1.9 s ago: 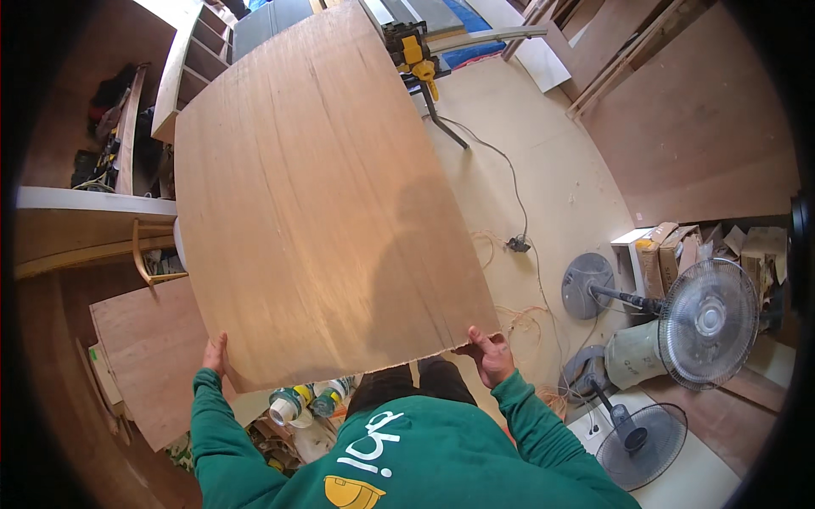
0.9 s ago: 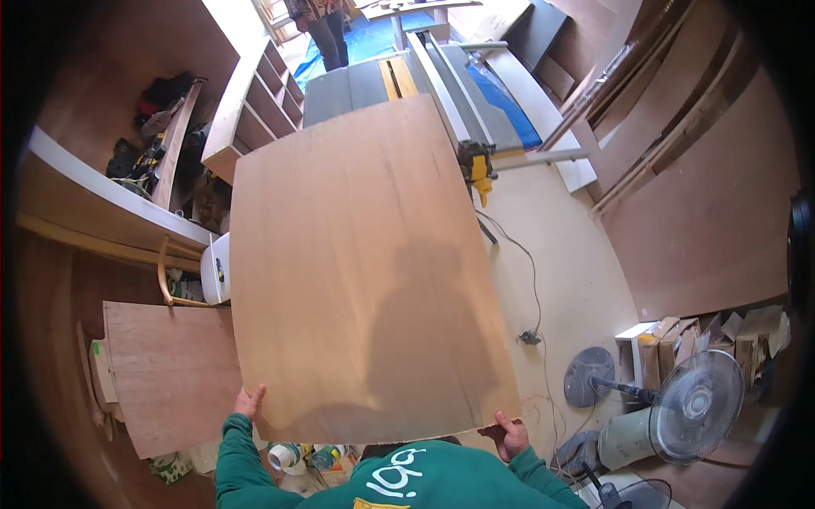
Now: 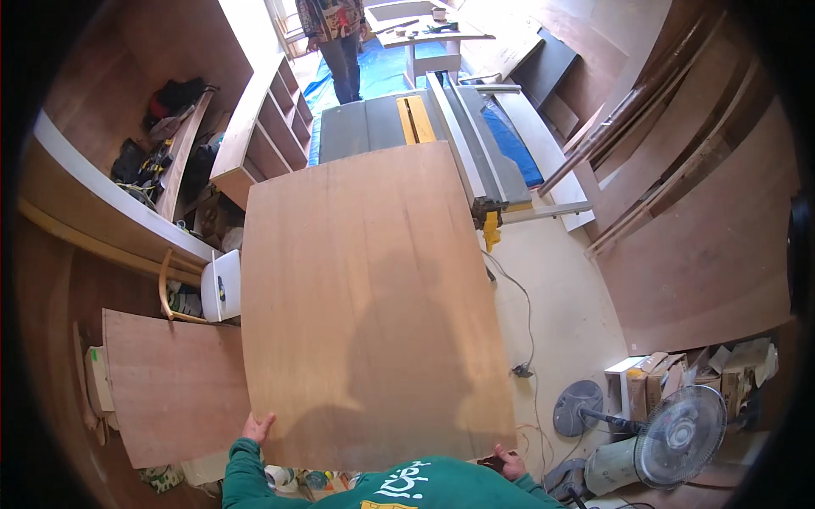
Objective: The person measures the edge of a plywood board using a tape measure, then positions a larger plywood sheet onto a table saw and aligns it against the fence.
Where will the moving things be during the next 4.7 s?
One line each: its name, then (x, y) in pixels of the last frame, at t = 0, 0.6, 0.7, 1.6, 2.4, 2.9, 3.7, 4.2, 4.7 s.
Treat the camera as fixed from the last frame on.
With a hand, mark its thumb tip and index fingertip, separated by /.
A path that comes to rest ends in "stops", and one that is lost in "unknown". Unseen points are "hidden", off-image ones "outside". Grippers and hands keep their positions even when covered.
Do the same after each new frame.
right hand: (500, 445)/(487, 455) (537, 417)/(518, 416) (539, 392)/(524, 391) (486, 347)/(481, 352) (477, 350)/(475, 354) (483, 347)/(477, 352) (492, 348)/(483, 352) stops

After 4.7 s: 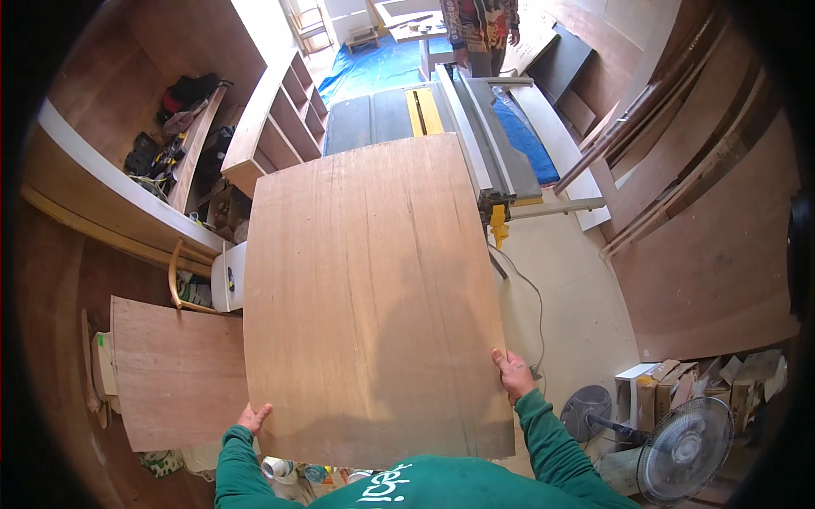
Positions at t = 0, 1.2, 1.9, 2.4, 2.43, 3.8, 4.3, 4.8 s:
large plywood sheet: (372, 290) (373, 289) (373, 289) (373, 289) (373, 288) (361, 295) (356, 310) (363, 288)
left hand: (270, 405)/(263, 399) (269, 406)/(262, 399) (269, 405)/(261, 398) (281, 404)/(269, 397) (282, 404)/(270, 397) (251, 371)/(239, 376) (234, 361)/(222, 366) (238, 402)/(228, 408)
right hand: (496, 349)/(487, 350) (494, 349)/(486, 352) (494, 349)/(486, 351) (494, 345)/(487, 348) (494, 345)/(486, 347) (475, 355)/(469, 362) (465, 400)/(484, 405) (439, 157)/(442, 145)

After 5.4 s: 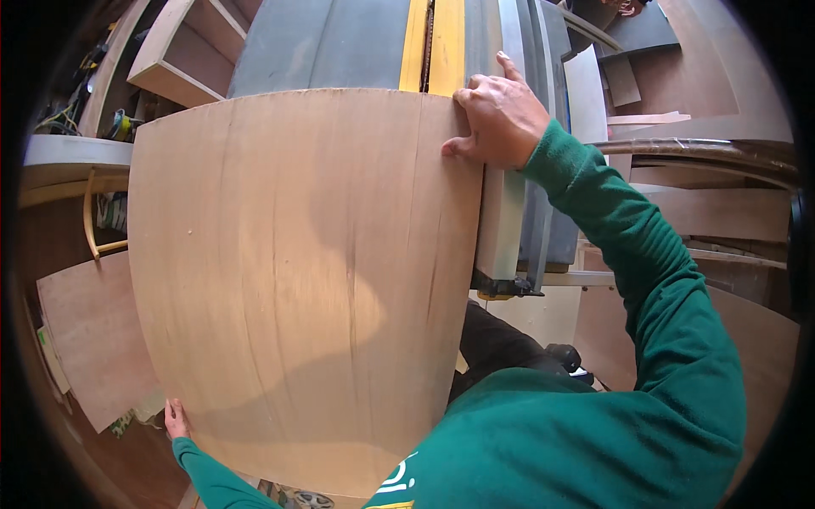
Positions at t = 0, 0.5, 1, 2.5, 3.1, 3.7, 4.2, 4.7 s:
large plywood sheet: (299, 274) (302, 261) (314, 274) (325, 296) (329, 269) (327, 268) (325, 267) (332, 278)
left hand: (174, 398)/(167, 398) (172, 396)/(165, 397) (168, 392)/(160, 392) (155, 370)/(163, 371) (151, 367)/(158, 362) unknown
right hand: (451, 143)/(470, 103) (456, 133)/(470, 93) (463, 132)/(482, 104) (480, 107)/(494, 74) (534, 356)/(527, 346) (512, 302)/(504, 297) (534, 259)/(528, 252) (540, 230)/(535, 218)

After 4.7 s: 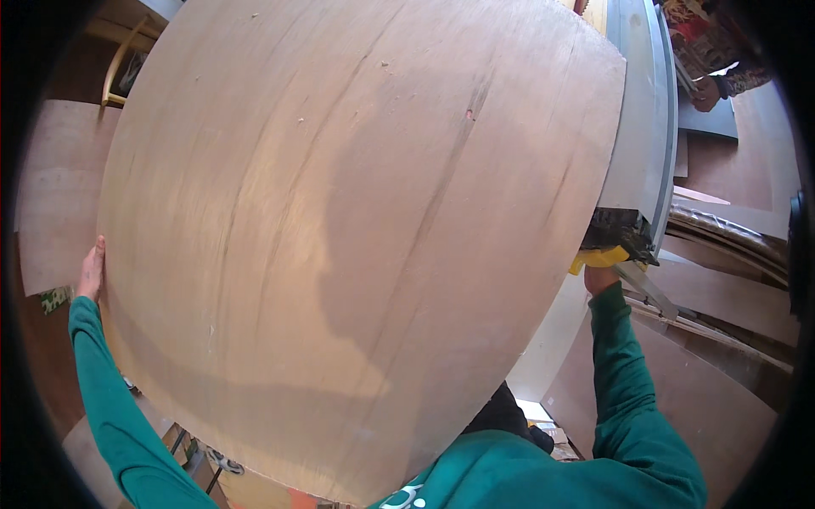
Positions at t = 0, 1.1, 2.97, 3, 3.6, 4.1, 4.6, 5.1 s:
right hand: (584, 249)/(582, 235) (596, 219)/(601, 210) (571, 257)/(560, 229) (570, 256)/(559, 228) (562, 249)/(558, 235) (562, 249)/(558, 237) (563, 246)/(558, 233) (557, 254)/(552, 233)

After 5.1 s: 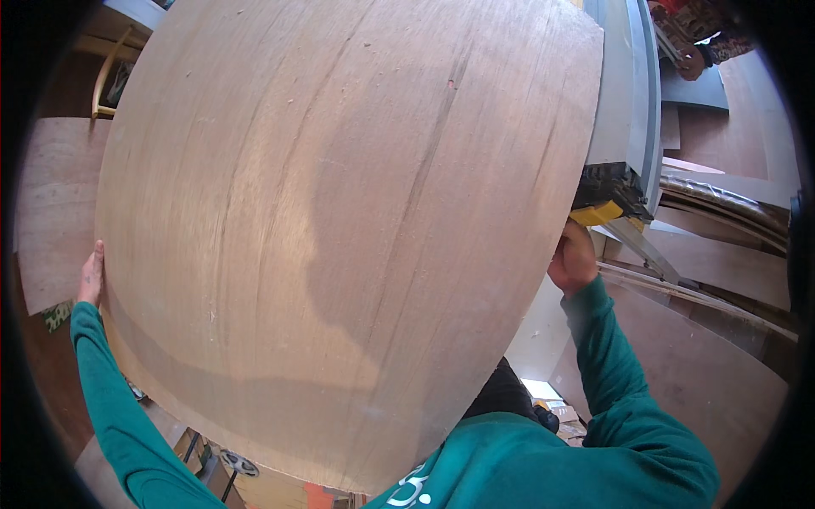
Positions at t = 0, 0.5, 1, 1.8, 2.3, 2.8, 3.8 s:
large plywood sheet: (327, 210) (327, 210) (327, 209) (327, 209) (327, 210) (328, 213) (301, 187)
right hand: (552, 222)/(545, 203) (551, 225)/(543, 200) (554, 220)/(544, 199) (590, 236)/(580, 219) (612, 179)/(606, 172) (599, 182)/(593, 174) (462, 392)/(435, 389)

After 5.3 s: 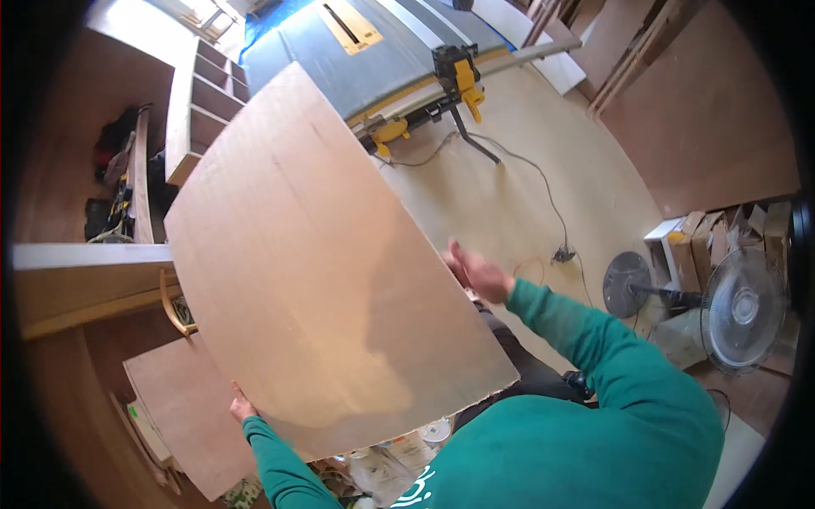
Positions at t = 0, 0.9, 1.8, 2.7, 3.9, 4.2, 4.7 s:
large plywood sheet: (312, 280) (292, 278) (346, 276) (347, 222) (325, 158) (317, 136) (294, 118)
left hand: (233, 380)/(251, 396) (235, 383)/(250, 389) (276, 368)/(280, 363) (271, 323)/(276, 322) (243, 268)/(253, 274) (236, 250)/(245, 262) (228, 212)/(236, 225)
right hand: (442, 253)/(434, 263) (356, 210)/(363, 202) (514, 291)/(524, 261) (497, 365)/(468, 342) (453, 291)/(426, 260) (437, 260)/(410, 233) (411, 197)/(380, 171)

